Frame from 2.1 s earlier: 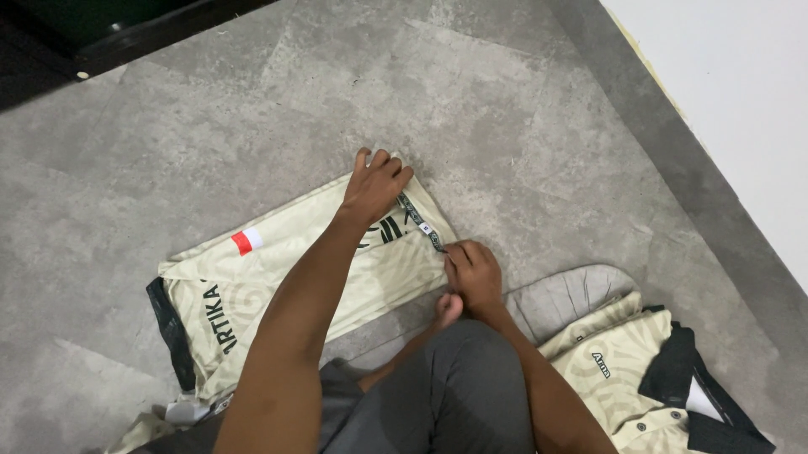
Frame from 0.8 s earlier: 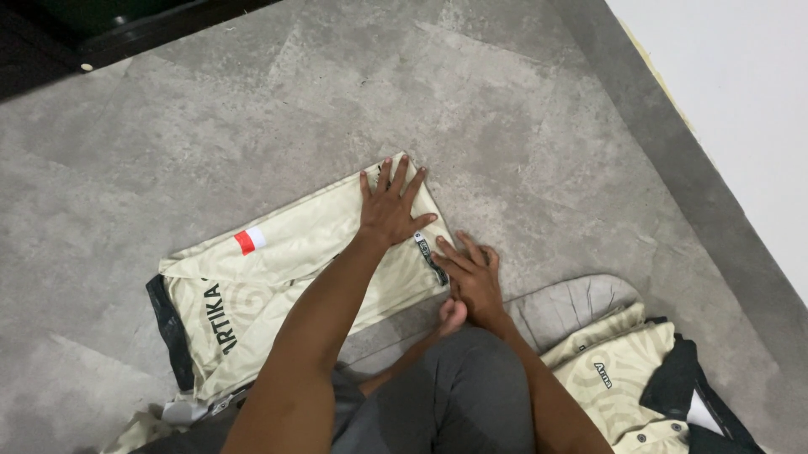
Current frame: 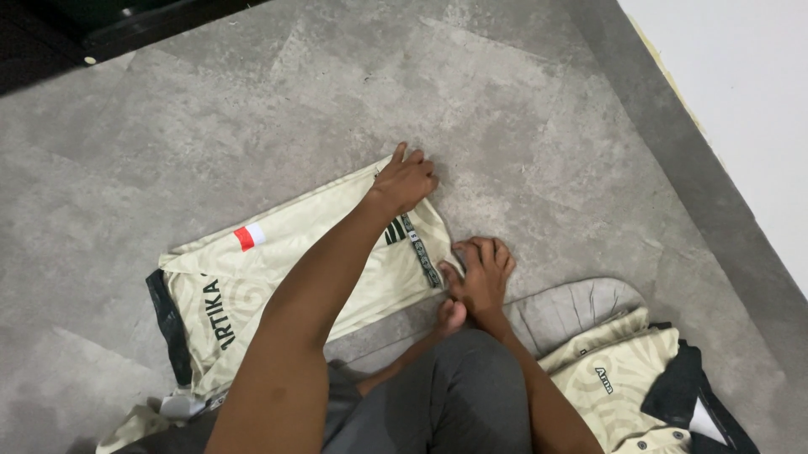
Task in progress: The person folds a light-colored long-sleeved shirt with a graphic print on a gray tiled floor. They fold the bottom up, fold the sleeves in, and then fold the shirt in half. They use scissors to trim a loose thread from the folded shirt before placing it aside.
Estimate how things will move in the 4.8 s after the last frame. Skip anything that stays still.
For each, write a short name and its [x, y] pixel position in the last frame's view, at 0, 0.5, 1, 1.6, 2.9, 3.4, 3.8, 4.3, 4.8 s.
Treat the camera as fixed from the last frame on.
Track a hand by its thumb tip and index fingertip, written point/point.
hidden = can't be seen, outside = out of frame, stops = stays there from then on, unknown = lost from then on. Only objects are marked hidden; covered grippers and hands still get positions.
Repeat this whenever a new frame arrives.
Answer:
cream polo shirt with dark collar: [306, 270] [325, 262] [311, 270] [271, 291] [272, 284] [282, 273] [267, 277] stops
left hand: [416, 188]/[428, 186] [428, 172]/[431, 171] [380, 181]/[376, 186] [227, 267]/[232, 266] [228, 255]/[227, 248] [231, 254]/[228, 245] [209, 269]/[207, 253] [209, 270]/[212, 260] [191, 267]/[188, 263]
right hand: [441, 267]/[456, 249] [470, 243]/[477, 239] [428, 263]/[423, 252] [286, 339]/[278, 330] [240, 367]/[240, 368] [270, 355]/[255, 352] [255, 359]/[252, 367] [251, 364]/[232, 371] [263, 363]/[251, 366]

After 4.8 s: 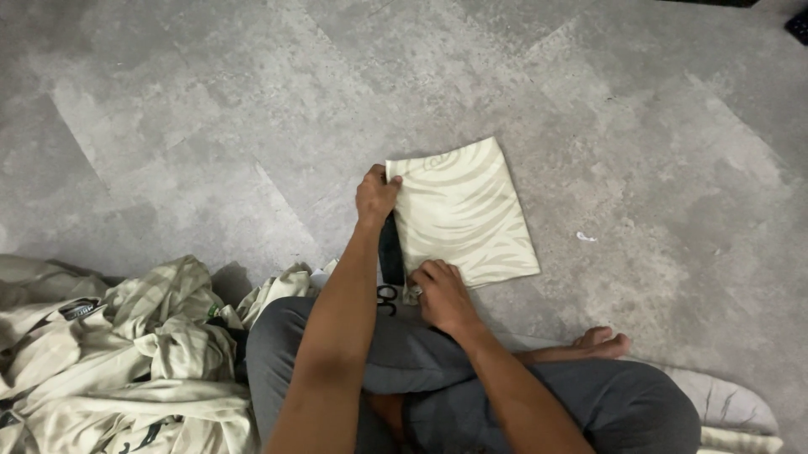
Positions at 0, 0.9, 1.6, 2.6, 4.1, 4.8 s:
cream polo shirt with dark collar: [457, 216] [462, 212] [463, 214] [459, 218] [489, 220] [492, 222]
left hand: [398, 178]/[390, 174] [401, 171]/[392, 166] [416, 185]/[403, 172] [376, 174]/[368, 160] [417, 238]/[403, 231] [475, 264]/[473, 232]
right hand: [425, 289]/[415, 285] [422, 285]/[417, 291] [415, 291]/[414, 292] [423, 273]/[418, 241] [408, 293]/[422, 249] [478, 266]/[487, 228]

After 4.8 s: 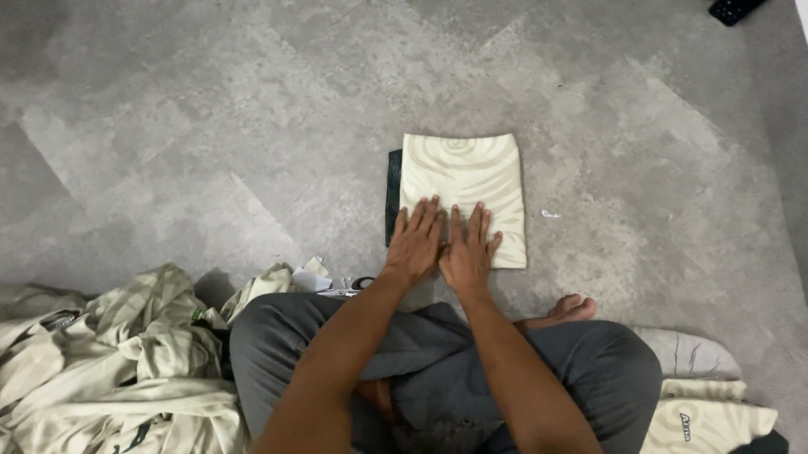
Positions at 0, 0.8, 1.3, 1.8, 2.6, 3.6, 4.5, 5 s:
cream polo shirt with dark collar: [458, 202] [414, 210] [409, 202] [413, 198] [416, 198] [414, 200] [449, 203] [451, 203]
left hand: [446, 242]/[442, 213] [399, 249]/[391, 215] [414, 212]/[410, 189] [480, 146]/[464, 144] [487, 184]/[479, 150] [428, 209]/[416, 162] [394, 234]/[370, 221] [405, 223]/[403, 223]
right hand: [450, 244]/[454, 207] [415, 246]/[425, 212] [420, 239]/[436, 206] [420, 234]/[439, 196] [421, 233]/[440, 204] [423, 237]/[441, 206] [394, 266]/[400, 225] [421, 250]/[411, 225]

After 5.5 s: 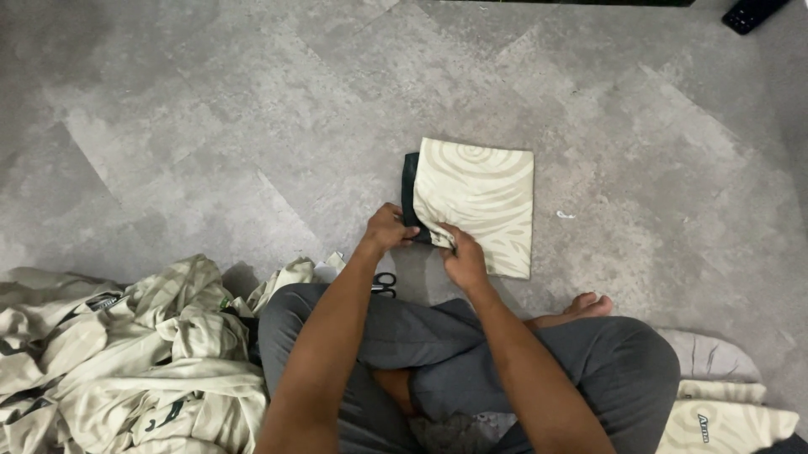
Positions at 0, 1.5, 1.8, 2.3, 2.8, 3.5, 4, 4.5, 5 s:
cream polo shirt with dark collar: [471, 206] [475, 221] [477, 220] [474, 214] [438, 248] [443, 240] [448, 227] [452, 206] [454, 207]
left hand: [417, 230]/[401, 214] [395, 225]/[412, 189] [394, 221]/[414, 200] [414, 194]/[414, 186] [394, 216]/[396, 213] [401, 178]/[394, 180] [400, 176]/[392, 176] [399, 193]/[387, 190] [397, 237]/[374, 213]
right hand: [445, 244]/[439, 223] [483, 228]/[479, 218] [505, 228]/[500, 222] [516, 218]/[504, 216] [484, 246]/[475, 246] [497, 208]/[501, 207] [515, 202]/[529, 198] [513, 210]/[515, 210] [509, 238]/[529, 219]

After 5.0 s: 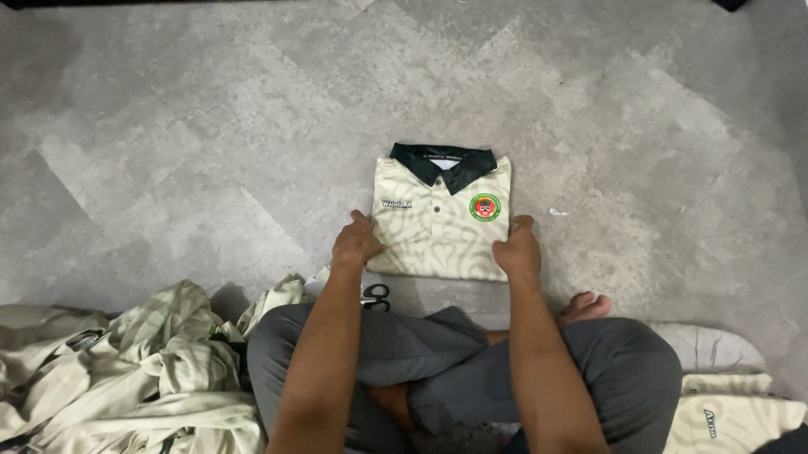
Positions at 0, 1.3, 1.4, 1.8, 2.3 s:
right hand: [499, 242]/[518, 221] [466, 196]/[484, 169] [465, 196]/[487, 167] [441, 201]/[451, 164] [426, 213]/[437, 176]

